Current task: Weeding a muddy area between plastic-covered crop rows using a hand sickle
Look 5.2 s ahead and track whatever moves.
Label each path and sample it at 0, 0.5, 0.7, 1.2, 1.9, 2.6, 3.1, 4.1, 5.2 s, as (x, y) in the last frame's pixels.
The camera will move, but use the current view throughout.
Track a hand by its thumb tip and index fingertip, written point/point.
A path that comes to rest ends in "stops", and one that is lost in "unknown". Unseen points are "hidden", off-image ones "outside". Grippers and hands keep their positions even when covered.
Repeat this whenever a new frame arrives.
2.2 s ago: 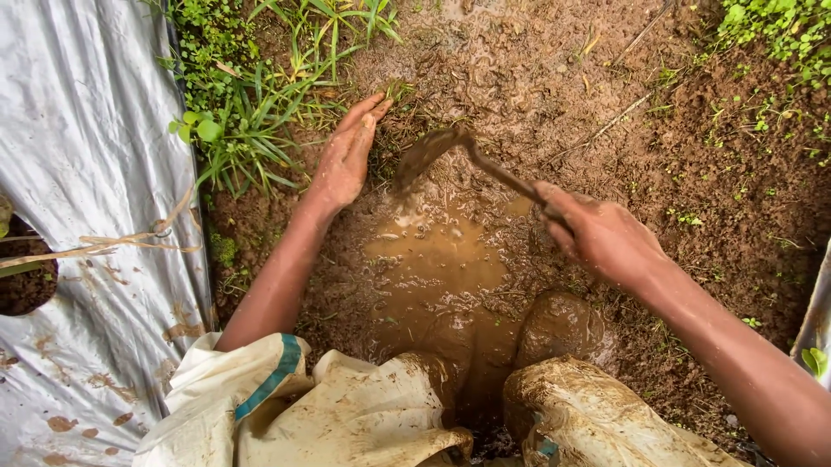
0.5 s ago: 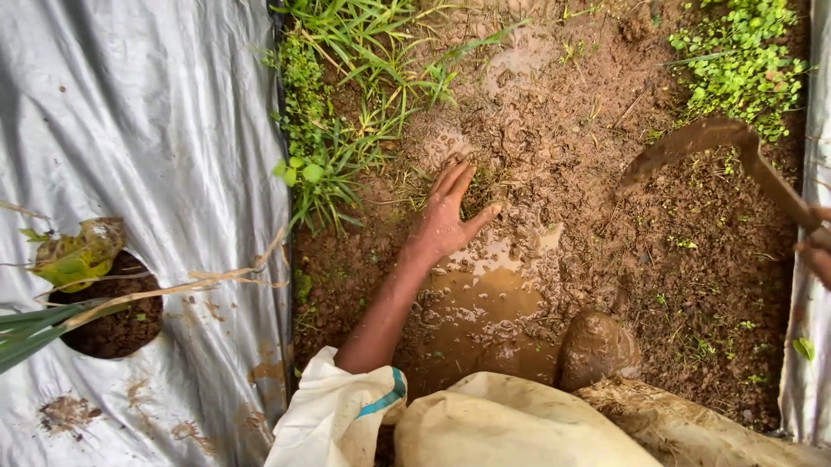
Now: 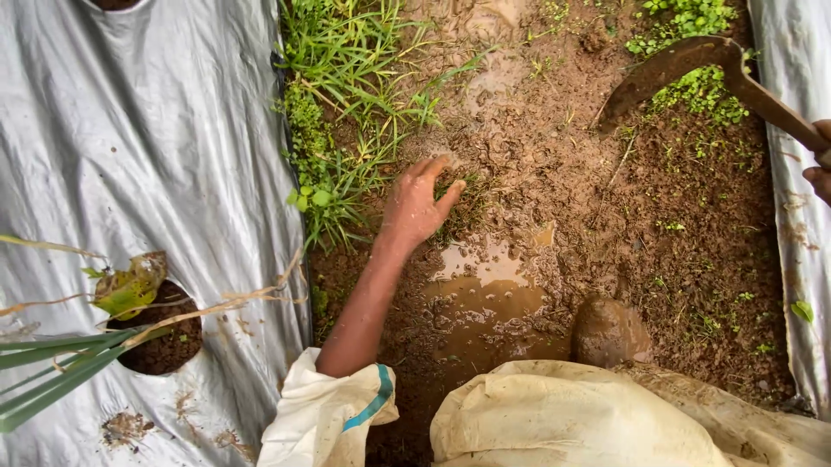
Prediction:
hand sickle with wooden handle: hidden (746, 68) (644, 61) (558, 93) (549, 88) (541, 89) (538, 95) (535, 125) (552, 153)
left hand: (455, 187)/(444, 157) (466, 171)/(456, 161) (472, 177)/(465, 147) (448, 136)/(423, 96) (415, 127)/(414, 124) (399, 143)/(399, 134) (400, 145)/(405, 133) (410, 159)/(419, 148) (478, 169)/(460, 147)

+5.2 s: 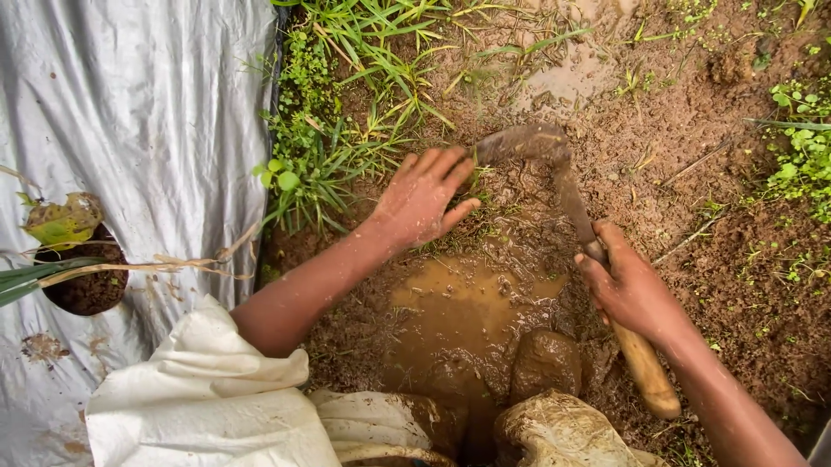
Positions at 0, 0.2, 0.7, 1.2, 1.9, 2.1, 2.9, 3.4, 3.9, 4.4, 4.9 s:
hand sickle with wooden handle: (576, 211) (575, 217) (560, 158) (531, 172) (541, 155) (532, 157) (534, 147) (558, 191) (562, 139) (545, 174) (559, 169)
left hand: (474, 201)/(469, 164) (480, 227)/(475, 181) (474, 220)/(466, 185) (471, 222)/(464, 189) (469, 221)/(464, 189) (470, 220)/(464, 191) (473, 221)/(463, 191) (468, 226)/(464, 182) (467, 223)/(463, 181) (461, 230)/(462, 191) (463, 229)/(460, 189)
right hand: (590, 265)/(589, 236) (589, 271)/(586, 244) (556, 210)/(560, 182) (538, 221)/(536, 196) (549, 202)/(548, 176) (548, 209)/(542, 183) (554, 204)/(549, 170) (582, 249)/(577, 214) (570, 195)/(563, 174) (569, 238)/(568, 197) (588, 235)/(582, 208)

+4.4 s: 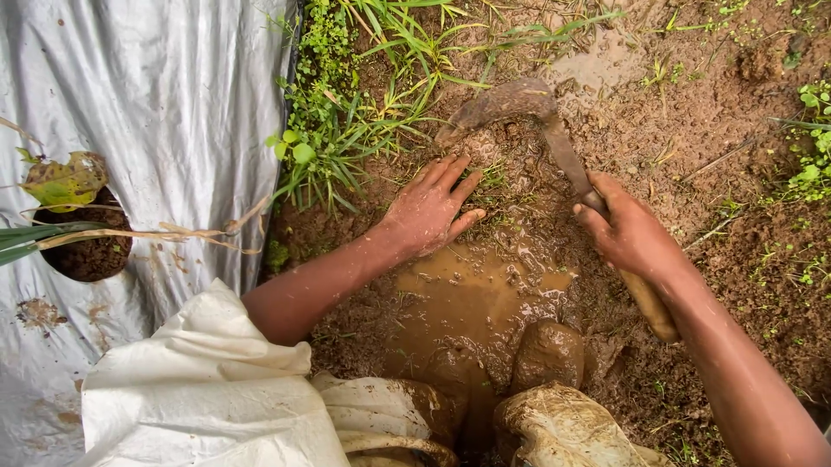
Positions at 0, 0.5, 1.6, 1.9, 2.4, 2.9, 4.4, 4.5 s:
hand sickle with wooden handle: (567, 161) (583, 156) (541, 134) (567, 153) (529, 121) (557, 143) (646, 133) (645, 135)
left hand: (475, 216)/(477, 175) (477, 214)/(476, 173) (484, 232)/(476, 175) (484, 235)/(479, 181) (483, 238)/(477, 180) (481, 246)/(480, 184) (422, 160)/(433, 162) (433, 183)/(432, 159)
right hand: (589, 227)/(589, 186) (608, 225)/(602, 197) (561, 198)/(554, 168) (612, 208)/(597, 199) (574, 183)/(555, 144) (614, 192)/(592, 160) (648, 188)/(666, 142) (648, 189)/(663, 145)

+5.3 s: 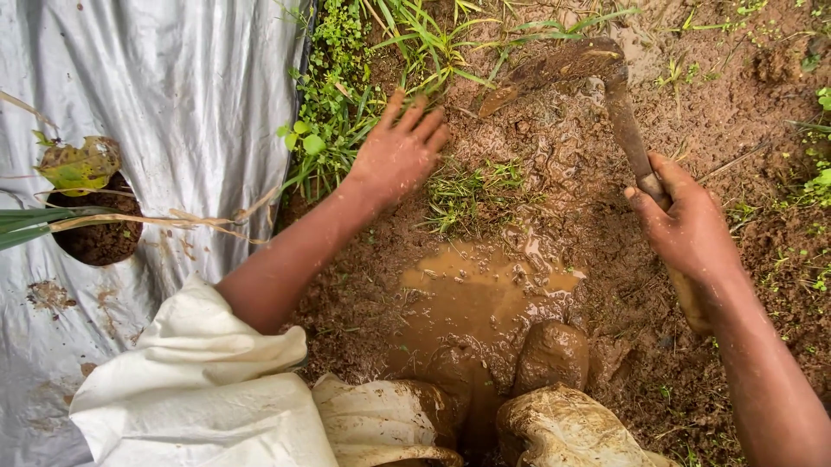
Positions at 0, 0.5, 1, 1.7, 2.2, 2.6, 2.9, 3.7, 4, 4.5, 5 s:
hand sickle with wooden handle: (628, 136) (616, 138) (561, 124) (499, 156) (498, 156) (534, 117) (494, 162) (497, 187) (572, 130) (586, 136) (613, 137)
small tuft of green grass: (400, 119) (394, 106) (392, 116) (394, 123) (395, 124) (397, 122) (396, 128) (397, 131) (399, 135) (421, 142) (462, 159)
left hand: (436, 167)/(450, 128) (388, 119)/(386, 102) (375, 135)/(365, 129) (373, 141)/(370, 136) (373, 142)/(365, 133) (371, 152)/(366, 142) (374, 153)/(370, 149) (377, 152)/(374, 150) (376, 155)/(375, 157) (395, 162)/(399, 156) (461, 191)/(457, 175)
right hand: (636, 200)/(650, 155) (620, 201)/(636, 157) (569, 185)/(566, 162) (513, 223)/(513, 197) (506, 221)/(509, 186) (535, 187)/(538, 152) (507, 222)/(505, 194) (503, 249)/(503, 223) (557, 194)/(559, 165) (578, 210)/(580, 173) (601, 205)/(605, 171)

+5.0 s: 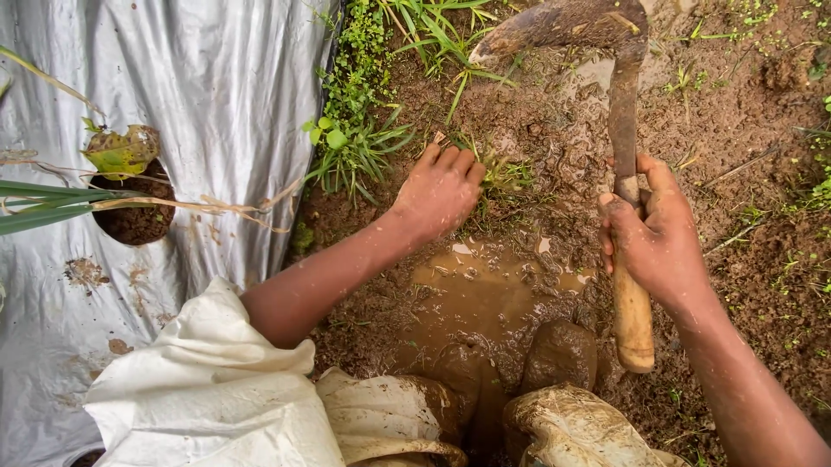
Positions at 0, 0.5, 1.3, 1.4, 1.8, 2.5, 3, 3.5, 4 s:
hand sickle with wooden handle: (623, 134) (582, 196) (576, 213) (578, 214) (633, 177) (637, 172) (608, 145) (590, 200) (657, 165)
muddy clump of cut weeds: (496, 188) (504, 189) (495, 183) (495, 183) (495, 183) (495, 183) (495, 183) (513, 180) (499, 185)
small tuft of green grass: (475, 158) (505, 158) (475, 155) (475, 155) (475, 155) hidden hidden hidden hidden
left hand: (474, 188)/(470, 173) (492, 244)/(492, 190) (469, 182)/(466, 151) (454, 156)/(441, 137) (430, 170)/(419, 141) (449, 150)/(446, 150) (486, 211)/(473, 189) (494, 202)/(487, 152) (493, 223)/(493, 178)
right hand: (611, 199)/(615, 167) (596, 256)/(591, 233) (595, 272)/(590, 237) (593, 272)/(596, 229) (634, 244)/(636, 221) (630, 237)/(634, 211) (610, 203)/(606, 186) (609, 256)/(615, 212) (654, 226)/(654, 201)

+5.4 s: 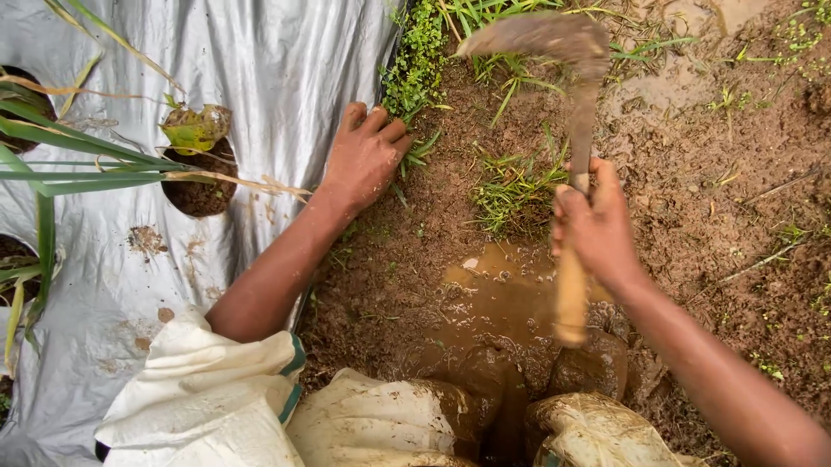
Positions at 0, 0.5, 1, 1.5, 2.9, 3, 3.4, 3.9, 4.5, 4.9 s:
hand sickle with wooden handle: (580, 136) (558, 163) (507, 192) (497, 203) (534, 176) (546, 161) (517, 180) (543, 159) (508, 185) (496, 203)
left hand: (392, 145)/(399, 148) (397, 140)/(398, 150) (398, 144)/(399, 150) (394, 147)/(400, 152) (392, 159)/(404, 153) (391, 162)/(402, 159) (397, 162)/(404, 163) (400, 161)/(408, 161) stops
right hand: (562, 192)/(564, 165) (524, 213)/(530, 199) (504, 245)/(502, 230) (496, 257)/(494, 242) (540, 236)/(538, 213) (547, 221)/(545, 199) (522, 237)/(521, 217) (528, 214)/(529, 199) (505, 243)/(505, 230) (506, 263)/(503, 247)

